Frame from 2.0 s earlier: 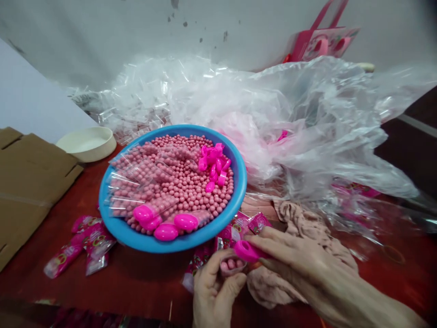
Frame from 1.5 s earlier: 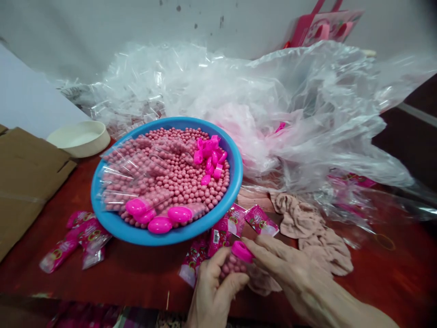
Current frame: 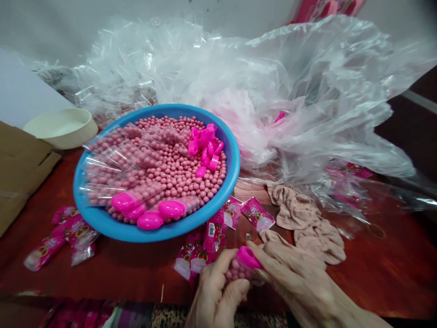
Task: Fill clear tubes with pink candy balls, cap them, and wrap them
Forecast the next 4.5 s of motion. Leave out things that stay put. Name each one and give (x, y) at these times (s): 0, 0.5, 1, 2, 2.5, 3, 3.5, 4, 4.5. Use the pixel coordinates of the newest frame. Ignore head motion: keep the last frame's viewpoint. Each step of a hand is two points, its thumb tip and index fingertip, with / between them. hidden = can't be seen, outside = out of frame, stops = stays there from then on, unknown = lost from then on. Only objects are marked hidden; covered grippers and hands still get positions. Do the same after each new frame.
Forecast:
clear tube of pink candy balls: (238, 272) (235, 271) (233, 268) (239, 276) (245, 285) (239, 267) (238, 268) (236, 269) (239, 280)
pink flip-top cap: (248, 258) (243, 260) (239, 256) (241, 255) (242, 261) (242, 253) (242, 254) (243, 254) (239, 259)
left hand: (242, 279)/(237, 252) (246, 272)/(250, 266) (240, 266)/(237, 250) (240, 258)/(238, 242) (245, 264)/(245, 254) (242, 259)/(240, 239) (248, 276)/(235, 247) (241, 261)/(229, 231) (236, 264)/(231, 238)
right hand: (264, 270)/(246, 242) (268, 275)/(238, 249) (255, 284)/(243, 249) unknown

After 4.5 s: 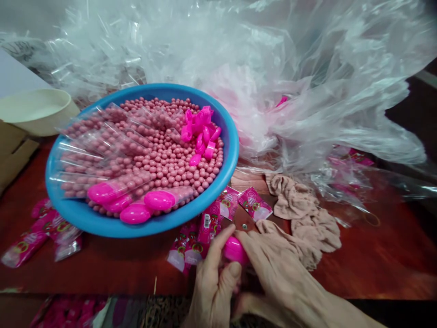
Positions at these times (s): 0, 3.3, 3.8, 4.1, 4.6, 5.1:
clear tube of pink candy balls: (234, 272) (185, 182) stops
pink flip-top cap: (235, 251) (170, 186) stops
clear tube of pink candy balls: hidden (171, 129) (183, 146) (179, 158) (141, 174) (147, 172)
right hand: (235, 286)/(233, 243) (171, 133)/(169, 137) (171, 135)/(184, 141) (169, 151)/(182, 141) (143, 175)/(158, 165) (158, 119)/(161, 141)

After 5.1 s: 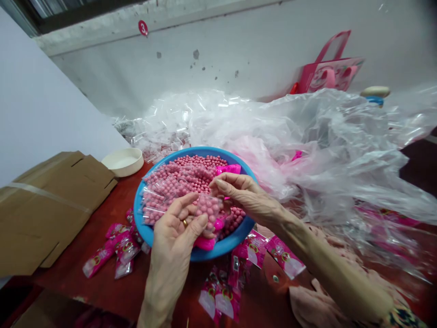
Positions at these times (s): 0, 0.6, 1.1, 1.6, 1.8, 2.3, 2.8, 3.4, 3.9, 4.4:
clear tube of pink candy balls: (208, 212) (213, 219) (201, 206) (201, 209) (199, 213) (195, 219) (245, 262) (267, 284) hidden hidden
pink flip-top cap: hidden hidden hidden (221, 185) (222, 185) (217, 176) (246, 232) (277, 274) (286, 296) (296, 327)
left hand: (211, 213)/(199, 195) (211, 213)/(202, 195) (202, 204)/(192, 188) (203, 214)/(193, 197) (203, 216)/(192, 200) (196, 222)/(188, 206) (247, 265)/(237, 245) (287, 291)/(283, 275) (296, 307)/(292, 291) (293, 326)/(304, 317)
right hand: (216, 184)/(214, 194) (225, 211)/(224, 210) (225, 184)/(223, 189) (222, 189)/(217, 188) (223, 189)/(215, 183) (212, 178)/(221, 180) (262, 240)/(264, 236) (301, 294)/(278, 279) (304, 317)/(279, 277) (297, 319)/(289, 324)

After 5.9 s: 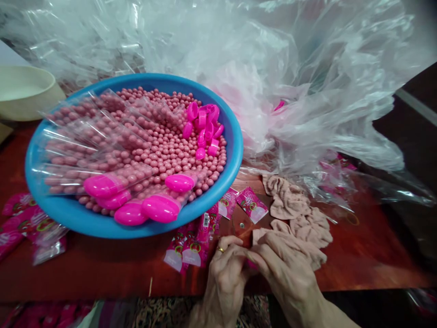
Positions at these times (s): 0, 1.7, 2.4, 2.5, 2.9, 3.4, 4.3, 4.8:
pink flip-top cap: (251, 265) (265, 268) (261, 272) (260, 268) (253, 273) (253, 272) (264, 266) (268, 267)
left hand: (255, 257)/(260, 264) (259, 266)/(260, 269) (270, 276)/(267, 267) (266, 271)/(265, 269) (260, 270)/(270, 258) (255, 265)/(266, 259) (271, 274)/(252, 258) (278, 289)/(279, 261)
right hand: (257, 249)/(251, 262) (318, 237)/(280, 232) (264, 242)/(255, 240) (274, 234)/(263, 247) (244, 232)/(239, 242) (242, 231)/(239, 245) (268, 215)/(243, 240) (273, 223)/(259, 255)

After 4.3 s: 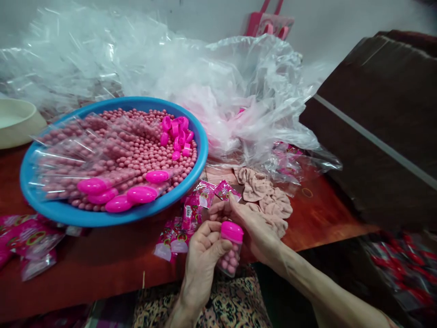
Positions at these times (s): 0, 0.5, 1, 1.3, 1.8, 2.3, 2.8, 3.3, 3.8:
pink flip-top cap: (232, 232) (236, 234) (231, 242) (230, 240) (230, 238) (230, 235) (237, 239) hidden hidden
left hand: (234, 234)/(226, 231) (247, 249)/(246, 229) (225, 235)/(234, 228) (219, 243)/(225, 219) (220, 250)/(229, 225) (226, 236)/(230, 228) (234, 247)/(233, 239) (230, 236)/(242, 232) (226, 232)/(238, 221)
right hand: (229, 192)/(215, 216) (233, 196)/(229, 226) (217, 216)/(211, 221) (226, 246)/(216, 218) (222, 223)/(211, 219) (208, 196)/(206, 223) (212, 203)/(205, 226) (219, 226)/(209, 225) (210, 206)/(209, 222)

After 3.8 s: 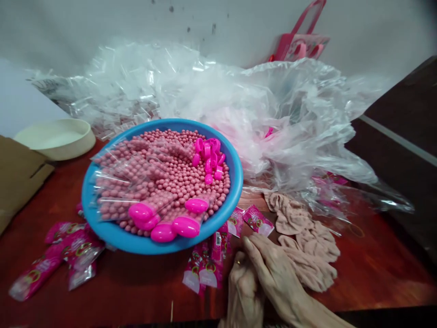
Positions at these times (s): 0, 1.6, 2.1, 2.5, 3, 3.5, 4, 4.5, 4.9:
clear tube of pink candy balls: hidden hidden hidden (187, 142) (205, 164) (271, 227) (258, 260) (261, 268) (264, 272)
pink flip-top cap: hidden hidden (195, 156) (197, 146) (221, 151) (278, 179) (288, 255) (283, 263) (280, 265)
left hand: (260, 272)/(274, 260) (136, 227)/(136, 213) (185, 147)/(190, 146) (197, 125)/(193, 126) (216, 162)/(212, 162) (300, 233)/(270, 222) (271, 273)/(259, 251) (267, 276)/(263, 258) (268, 277)/(272, 263)
right hand: (244, 240)/(241, 256) (191, 149)/(189, 144) (193, 150)/(192, 143) (196, 138)/(196, 135) (225, 151)/(219, 138) (297, 179)/(261, 160) (294, 261)/(286, 243) (290, 269)/(287, 258) (294, 269)/(280, 263)

